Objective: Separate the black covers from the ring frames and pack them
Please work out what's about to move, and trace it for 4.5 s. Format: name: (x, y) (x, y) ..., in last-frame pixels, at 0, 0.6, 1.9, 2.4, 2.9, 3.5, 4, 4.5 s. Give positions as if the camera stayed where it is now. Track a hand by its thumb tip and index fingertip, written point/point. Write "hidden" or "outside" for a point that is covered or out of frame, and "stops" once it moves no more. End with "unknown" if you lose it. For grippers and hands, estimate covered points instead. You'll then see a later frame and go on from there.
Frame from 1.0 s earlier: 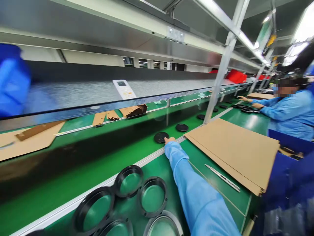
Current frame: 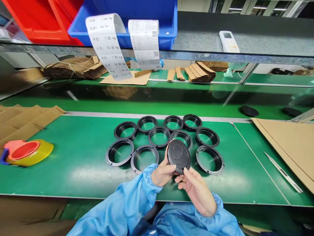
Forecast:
round black louvered cover: (178, 157) (175, 179) (147, 214) (153, 188) (158, 196) (159, 196) (155, 204) (140, 163)
left hand: (175, 168)/(180, 148) (162, 166)/(178, 168) (136, 187)/(149, 185) (136, 182)/(155, 175) (141, 188)/(162, 183) (141, 186)/(164, 182) (141, 190)/(161, 184) (127, 194)/(141, 188)
right hand: (184, 170)/(177, 171) (188, 174)/(180, 167) outside (168, 183)/(163, 175) (167, 189)/(159, 185) (178, 180)/(164, 183) (154, 233)/(150, 195) (138, 180)/(139, 148)

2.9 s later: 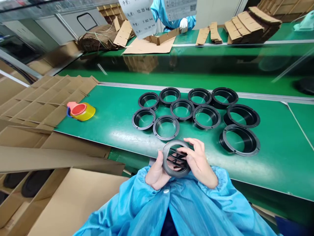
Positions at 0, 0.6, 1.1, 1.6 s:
round black louvered cover: (177, 159) (178, 159) (174, 164) (162, 128)
left hand: (161, 150)/(181, 150) (161, 149)/(183, 150) (161, 151)/(179, 151) (150, 151)/(161, 149)
right hand: (186, 156)/(178, 151) (198, 150)/(183, 151) (171, 183)/(169, 157) (159, 143)/(161, 115)

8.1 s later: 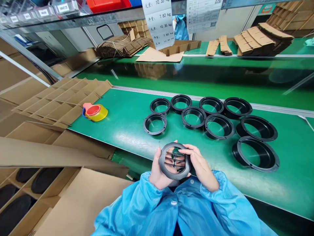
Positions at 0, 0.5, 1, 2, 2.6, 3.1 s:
round black louvered cover: (175, 161) (176, 162) (175, 161) (174, 163) (159, 163) (149, 125)
left hand: (161, 147)/(177, 142) (162, 148)/(176, 143) (161, 148)/(179, 147) (161, 149)/(176, 145) (154, 150)/(166, 145) (139, 152)/(153, 147)
right hand: (192, 154)/(180, 152) (193, 155)/(181, 154) (191, 155)/(179, 153) (189, 160)/(178, 152) (159, 183)/(153, 147) (147, 133)/(146, 111)

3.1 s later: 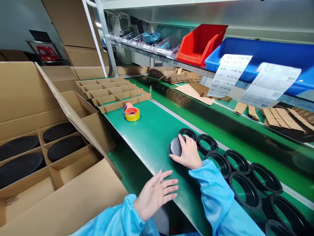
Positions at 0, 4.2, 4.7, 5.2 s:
right hand: (172, 154)/(179, 135) outside outside outside

